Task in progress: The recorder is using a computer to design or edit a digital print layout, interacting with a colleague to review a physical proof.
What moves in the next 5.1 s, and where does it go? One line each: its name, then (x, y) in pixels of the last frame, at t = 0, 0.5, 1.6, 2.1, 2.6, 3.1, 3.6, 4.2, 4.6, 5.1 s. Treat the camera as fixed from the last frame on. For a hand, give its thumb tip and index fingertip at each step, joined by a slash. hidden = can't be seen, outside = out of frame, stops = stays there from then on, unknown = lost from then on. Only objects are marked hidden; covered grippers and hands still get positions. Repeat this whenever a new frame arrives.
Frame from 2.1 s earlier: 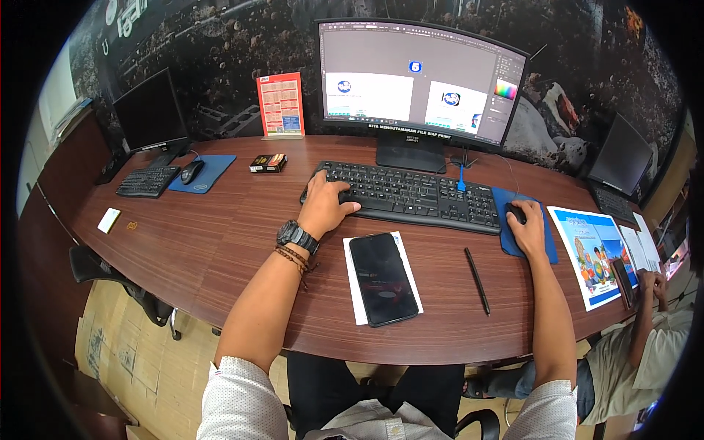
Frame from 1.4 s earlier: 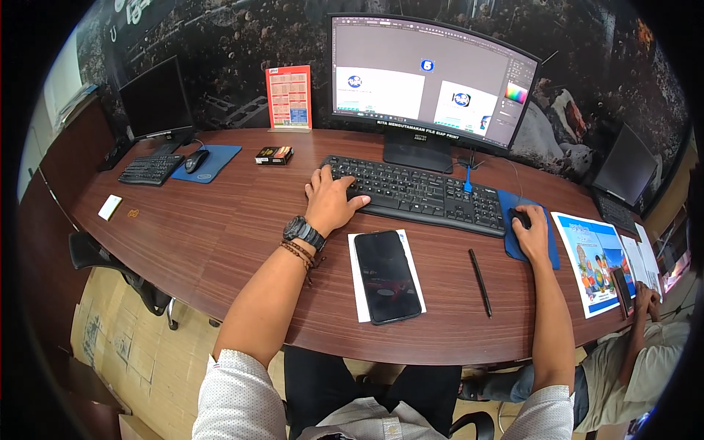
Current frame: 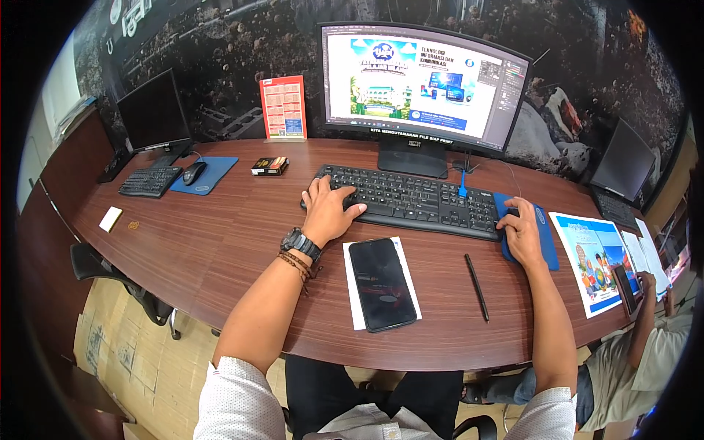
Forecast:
left hand: (362, 208)/(352, 191) (363, 208)/(355, 199) (357, 203)/(350, 186) (355, 203)/(344, 182) (355, 203)/(345, 183) (359, 201)/(346, 185) (362, 205)/(346, 186) (365, 199)/(339, 182) (355, 194)/(324, 200) (356, 194)/(327, 198)
right hand: (511, 227)/(504, 227) (510, 224)/(505, 220) (513, 223)/(517, 211) stops

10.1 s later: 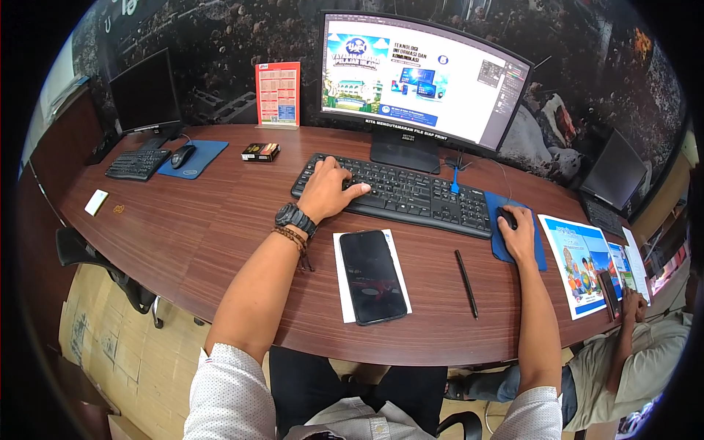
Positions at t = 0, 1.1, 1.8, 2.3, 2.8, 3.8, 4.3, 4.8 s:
left hand: (367, 190)/(348, 178) (360, 189)/(346, 181) (357, 185)/(342, 172) (356, 182)/(346, 170) (360, 189)/(352, 182) (362, 189)/(337, 172) (357, 192)/(349, 189) (353, 200)/(319, 167)

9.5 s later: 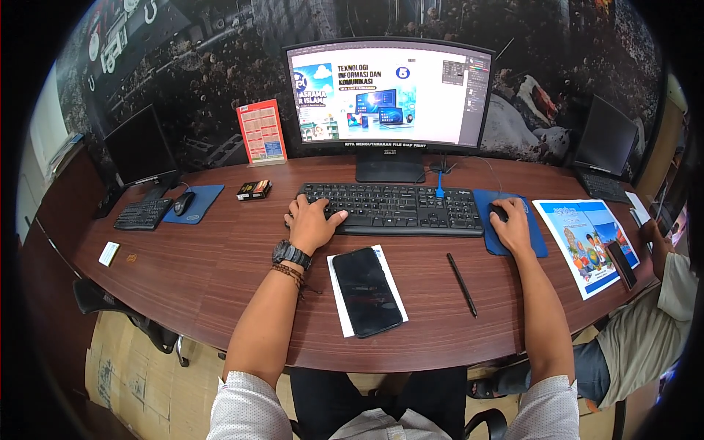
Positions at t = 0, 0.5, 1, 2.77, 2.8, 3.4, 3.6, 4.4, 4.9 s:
left hand: (345, 216)/(324, 204) (360, 212)/(337, 200) (333, 206)/(303, 214) (334, 206)/(306, 217) (333, 207)/(306, 216) (339, 213)/(333, 207) (338, 214)/(332, 210) (349, 225)/(318, 199) (348, 225)/(318, 200)
right hand: (495, 215)/(497, 203) (494, 216)/(497, 203) (494, 215)/(496, 204) (493, 216)/(497, 203) (492, 216)/(497, 202) (494, 215)/(498, 202) (495, 215)/(498, 203) (440, 228)/(438, 217) (492, 210)/(494, 202)

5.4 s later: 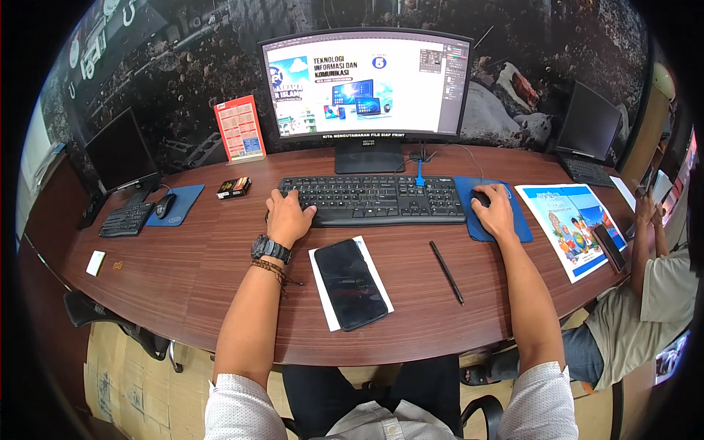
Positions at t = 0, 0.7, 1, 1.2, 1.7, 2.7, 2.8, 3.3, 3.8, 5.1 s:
left hand: (312, 210)/(295, 194) (312, 210)/(294, 197) (313, 209)/(300, 199) (320, 208)/(315, 201) (342, 207)/(317, 195) (318, 203)/(288, 209) (318, 202)/(288, 209) (317, 202)/(289, 210) (317, 203)/(289, 210) (314, 209)/(291, 211)

